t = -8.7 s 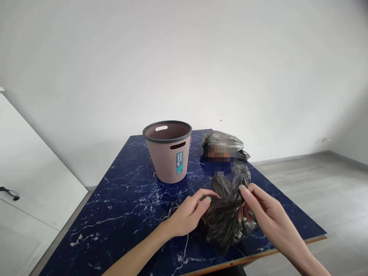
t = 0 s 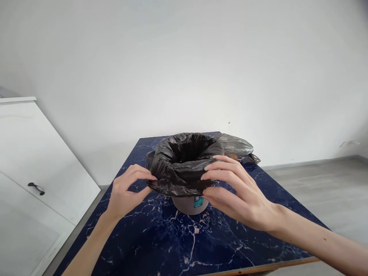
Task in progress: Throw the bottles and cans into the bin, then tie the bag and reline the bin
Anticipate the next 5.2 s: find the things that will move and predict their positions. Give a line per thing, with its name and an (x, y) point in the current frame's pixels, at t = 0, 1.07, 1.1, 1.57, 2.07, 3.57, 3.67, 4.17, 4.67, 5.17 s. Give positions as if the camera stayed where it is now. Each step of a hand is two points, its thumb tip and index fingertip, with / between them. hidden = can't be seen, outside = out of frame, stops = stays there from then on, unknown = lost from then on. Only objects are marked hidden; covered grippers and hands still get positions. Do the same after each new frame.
mauve plastic waste bin: (189, 192) (209, 182) (211, 182) (261, 197) hidden (273, 183) stops
empty black bin liner: (185, 164) (211, 166) (214, 166) (273, 171) hidden (273, 159) stops
black bag of bottles and cans: (236, 149) (236, 149) (236, 149) (236, 149) (236, 149) (222, 145) (220, 145) (194, 154) (187, 157) (188, 156)
left hand: (151, 181)/(156, 182) (196, 194)/(180, 160) (193, 192)/(179, 160) (174, 178)/(172, 175) (176, 182)/(175, 179) (170, 166)/(170, 171) (170, 166)/(170, 171) (170, 166)/(170, 171) (171, 166)/(173, 168) (171, 167)/(170, 164)
right hand: (207, 193)/(203, 195) (219, 181)/(230, 178) (224, 182)/(234, 178) (304, 185)/(293, 174) unknown

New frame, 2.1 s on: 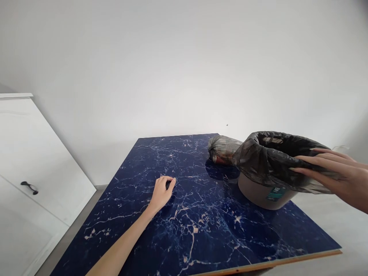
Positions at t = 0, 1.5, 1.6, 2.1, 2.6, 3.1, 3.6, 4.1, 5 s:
black bag of bottles and cans: (223, 150) (221, 147) (219, 147) (194, 155) (187, 158) (188, 157) (188, 158) (187, 154) (197, 161)
left hand: (176, 182)/(174, 179) (170, 167)/(170, 172) (170, 167)/(170, 172) (170, 166)/(170, 171) (171, 166)/(172, 169) (170, 167)/(170, 164) (172, 168)/(172, 169) (192, 171)/(191, 163) (201, 161)/(199, 156)

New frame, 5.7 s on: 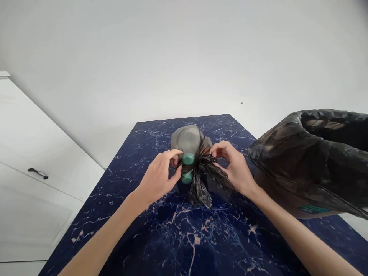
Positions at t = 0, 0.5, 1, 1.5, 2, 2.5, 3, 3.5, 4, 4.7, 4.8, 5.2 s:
black bag of bottles and cans: (191, 157) (184, 166) (185, 165) (181, 164) (180, 166) (177, 167) (174, 170) (168, 173) (164, 179) (167, 199) (167, 198) (172, 182)
left hand: (180, 166)/(183, 154) (175, 170)/(178, 170) (175, 168)/(176, 171) (160, 162)/(160, 163) (171, 176)/(175, 173) (168, 177)/(173, 175) (143, 163)/(152, 161) (122, 159)/(140, 157) (110, 174)/(130, 168) unknown
right hand: (212, 161)/(212, 156) (197, 173)/(190, 167) (199, 180)/(194, 175) (203, 177)/(204, 180) (201, 185)/(202, 183) (192, 186)/(187, 181) (203, 174)/(208, 181) (215, 176)/(214, 167) (179, 200)/(172, 174) (168, 260)/(160, 240) (177, 238)/(164, 222) (192, 203)/(183, 183)

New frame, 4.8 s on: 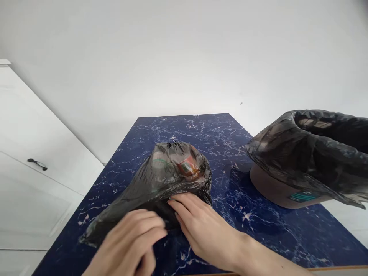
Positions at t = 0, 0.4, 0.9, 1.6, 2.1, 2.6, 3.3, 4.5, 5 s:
black bag of bottles and cans: (170, 184) (174, 171) (176, 171) (172, 160) (174, 159) (173, 159) (175, 158) (173, 160) (172, 162)
right hand: (179, 218)/(166, 205) (193, 190)/(184, 172) (194, 182)/(197, 162) (189, 183)/(192, 175) (190, 184)/(189, 173) (191, 184)/(190, 173) (192, 181)/(190, 178) (195, 178)/(194, 176) (196, 178)/(194, 176)

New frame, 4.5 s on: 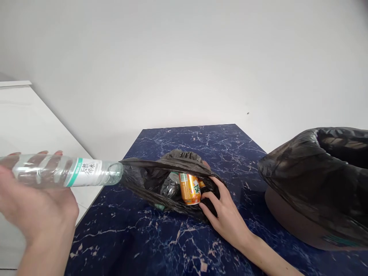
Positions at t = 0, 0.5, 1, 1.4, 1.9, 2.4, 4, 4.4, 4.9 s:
clear water bottle with teal cap: hidden (88, 170) (98, 170) stops
orange soda can: (190, 189) (190, 189) (190, 189) (190, 189) (187, 190) (186, 183) (86, 213) (94, 205) (99, 201)
right hand: (203, 203)/(201, 200) (204, 204)/(202, 200) (204, 203)/(202, 199) (203, 204)/(201, 200) (204, 205)/(196, 195) (207, 203)/(197, 192) (207, 204)/(202, 188) stops

